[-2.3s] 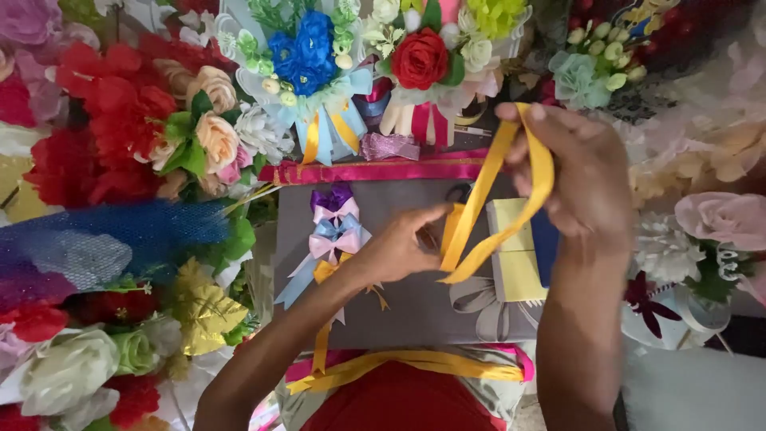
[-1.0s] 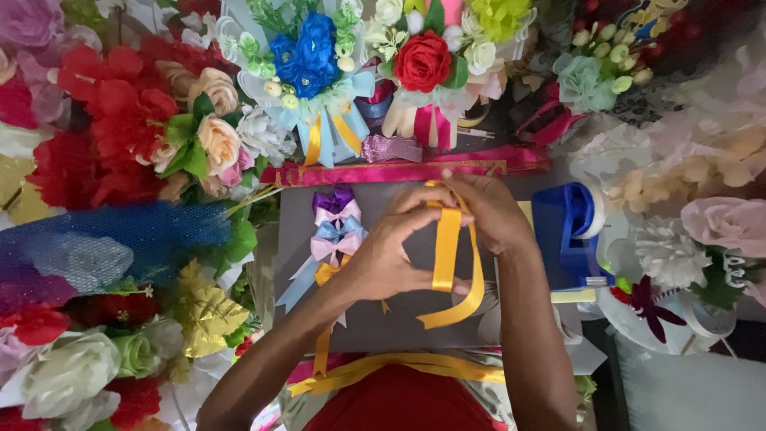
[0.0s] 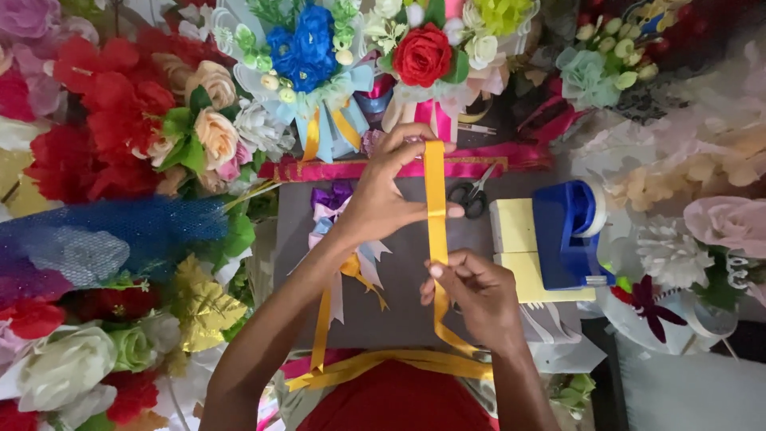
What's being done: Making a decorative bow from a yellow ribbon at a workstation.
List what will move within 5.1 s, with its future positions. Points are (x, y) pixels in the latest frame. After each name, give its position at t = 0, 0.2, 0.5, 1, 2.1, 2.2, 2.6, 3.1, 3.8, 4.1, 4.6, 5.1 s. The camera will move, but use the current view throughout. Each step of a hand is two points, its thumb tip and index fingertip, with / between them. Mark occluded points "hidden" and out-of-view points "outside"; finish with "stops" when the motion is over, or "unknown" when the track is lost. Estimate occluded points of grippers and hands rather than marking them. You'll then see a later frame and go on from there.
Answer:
yellow satin ribbon: (436, 215) (433, 214) (428, 215) (471, 223) (441, 224) (437, 216) (436, 210) (435, 231) (454, 214) (452, 206) (450, 230) (449, 236)
left hand: (457, 217)/(453, 149) (455, 205)/(451, 147) (449, 203)/(439, 153) (465, 282)/(465, 217) (461, 259)/(455, 197) (456, 246)/(448, 183) (445, 232)/(439, 181) (446, 226)/(449, 188) (455, 229)/(454, 220) (459, 239)/(456, 208) (465, 251)/(468, 204) (468, 264)/(468, 210)
right hand: (432, 268)/(426, 271) (434, 288)/(430, 289) (439, 333)/(432, 339) (531, 147)/(513, 168) (451, 226)/(437, 218) (455, 234)/(446, 234) (465, 264)/(469, 261) (414, 286)/(428, 277) (399, 237)/(425, 227) (380, 260)/(421, 217) (454, 232)/(441, 214) (450, 239)/(445, 225)

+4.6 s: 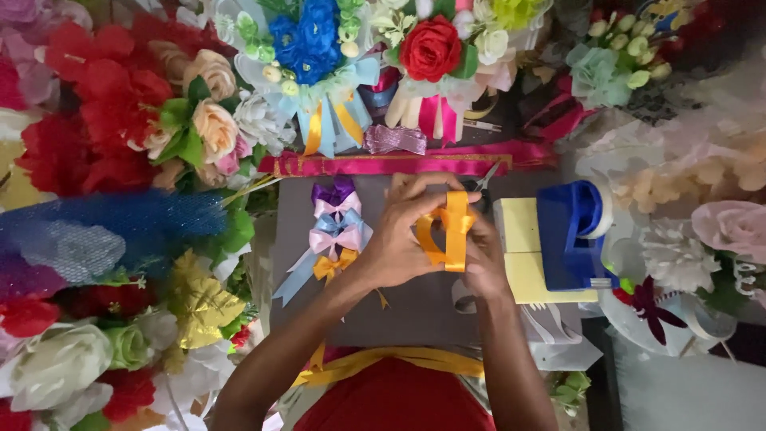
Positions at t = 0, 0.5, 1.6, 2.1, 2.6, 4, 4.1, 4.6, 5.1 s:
yellow satin ribbon: (454, 230) (453, 236) (458, 242) (454, 241) (455, 241) (451, 248) (451, 243) (440, 225) (435, 223)
left hand: (470, 252)/(474, 205) (473, 265)/(475, 211) (474, 272)/(462, 220) (473, 279)/(457, 236) (467, 278)/(456, 235) (464, 277)/(460, 236) (461, 269)/(456, 229) (456, 255)/(443, 212) (446, 242)/(439, 203)
right hand: (457, 232)/(444, 213) (452, 238)/(447, 223) (483, 252)/(509, 258) (468, 227)/(470, 210) (463, 237)/(461, 220) (446, 261)/(450, 247) (443, 259)/(449, 244) (460, 235)/(455, 217) (469, 253)/(462, 245)

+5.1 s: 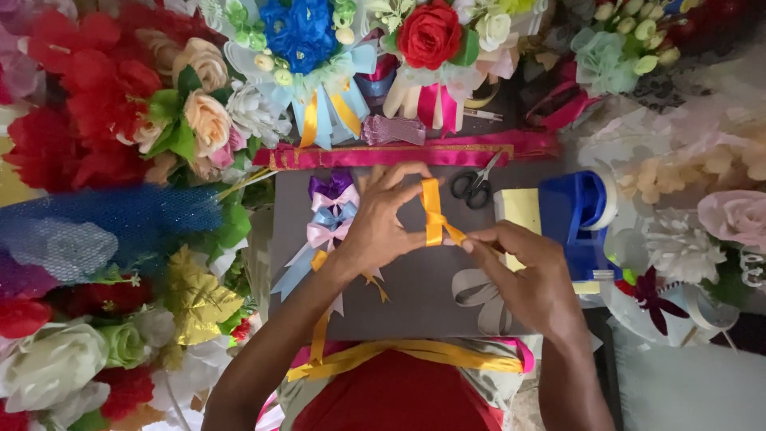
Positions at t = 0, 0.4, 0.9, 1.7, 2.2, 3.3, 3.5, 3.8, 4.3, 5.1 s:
yellow satin ribbon: (434, 217) (439, 227) (435, 215) (438, 227) (441, 226) (442, 229) (439, 232) (436, 232) (435, 233) (428, 240)
left hand: (446, 236)/(439, 197) (455, 252)/(440, 210) (452, 246)/(446, 187) (450, 248)/(446, 207) (456, 245)/(447, 210) (458, 247)/(448, 216) (455, 256)/(450, 212) (451, 254)/(450, 212) (450, 258)/(450, 218) (444, 262)/(443, 235)
right hand: (470, 247)/(463, 240) (492, 241)/(484, 246) (522, 254)/(522, 252) (451, 246)/(446, 240) (454, 255)/(448, 251) (453, 244)/(443, 241) (457, 242)/(451, 244) (454, 222)/(452, 215) (447, 220)/(449, 219) (453, 222)/(457, 226)

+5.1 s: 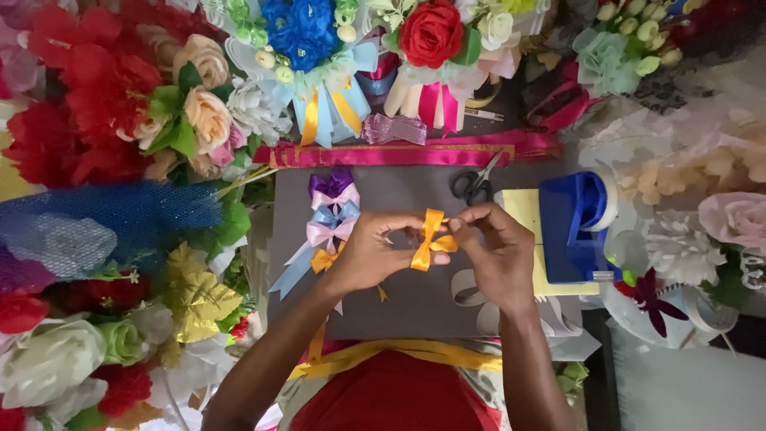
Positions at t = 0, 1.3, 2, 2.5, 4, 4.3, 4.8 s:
yellow satin ribbon: (429, 239) (419, 232) (421, 232) (415, 230) (427, 228) (427, 227) (427, 217)
left hand: (444, 261)/(444, 234) (433, 249)/(439, 222) (410, 247)/(403, 217) (412, 249)/(416, 232) (427, 234)/(432, 240) (429, 234)/(431, 235) (428, 220)/(431, 227)
right hand: (454, 221)/(458, 225) (411, 274)/(440, 204) (438, 242)/(429, 233) (433, 236)/(423, 226) (431, 242)/(430, 229) (432, 241)/(429, 231) (429, 233)/(426, 232)

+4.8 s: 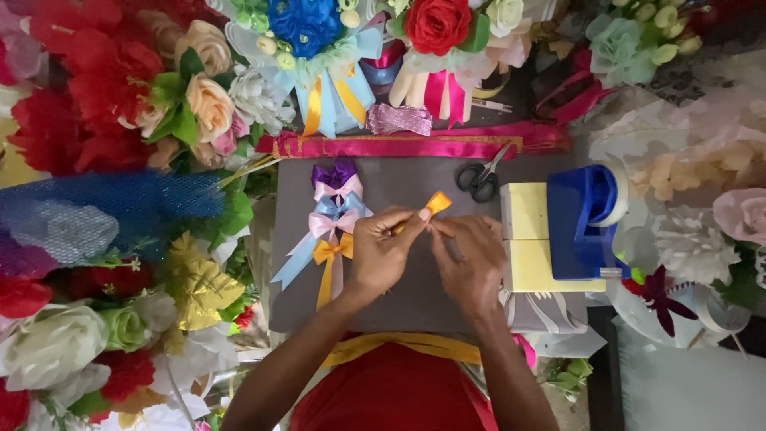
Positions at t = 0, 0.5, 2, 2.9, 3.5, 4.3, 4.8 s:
yellow satin ribbon: (431, 210) (426, 203) (440, 227) (435, 217) (435, 218) (429, 208) (428, 211)
left hand: (431, 213)/(435, 220) (425, 211)/(433, 215) (445, 221)/(440, 219) (433, 213)/(428, 208) (421, 245)/(415, 220) (410, 230)/(416, 236) (409, 235)/(419, 238)
right hand: (432, 227)/(429, 225) (429, 225)/(429, 226) (444, 222)/(445, 219) (444, 216)/(446, 213) (455, 210)/(454, 208) (423, 242)/(436, 241) (423, 245)/(426, 242)

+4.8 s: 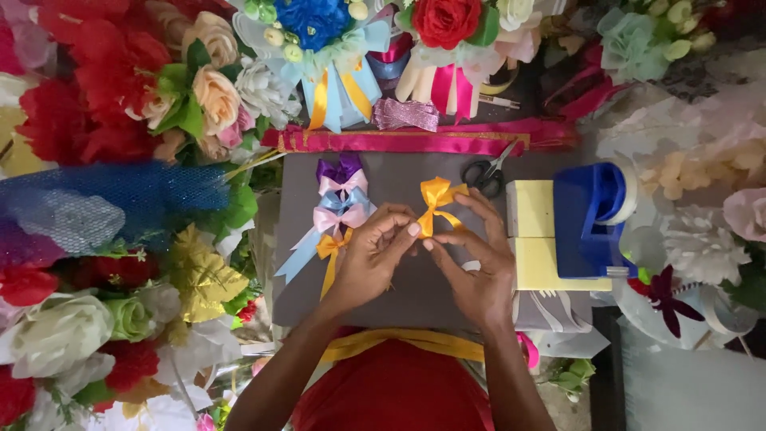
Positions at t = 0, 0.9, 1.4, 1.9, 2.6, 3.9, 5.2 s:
yellow satin ribbon: (433, 206) (436, 229) (426, 219) (409, 187) (393, 154) stops
yellow satin ribbon strips: (397, 334) (397, 334) (397, 334) (397, 334) (397, 334) (376, 342) (387, 365)
left hand: (415, 229)/(424, 232) (414, 220)/(422, 211) (412, 223)/(412, 192) (409, 213)/(378, 174) (405, 242)/(405, 226) (348, 359)/(361, 347) (369, 376)/(373, 373)
right hand: (428, 240)/(432, 236) (423, 243)/(429, 242) (441, 222)/(450, 185) (421, 183)/(429, 164) (401, 145)/(405, 129) (381, 338)/(374, 325) (407, 362)/(407, 361)

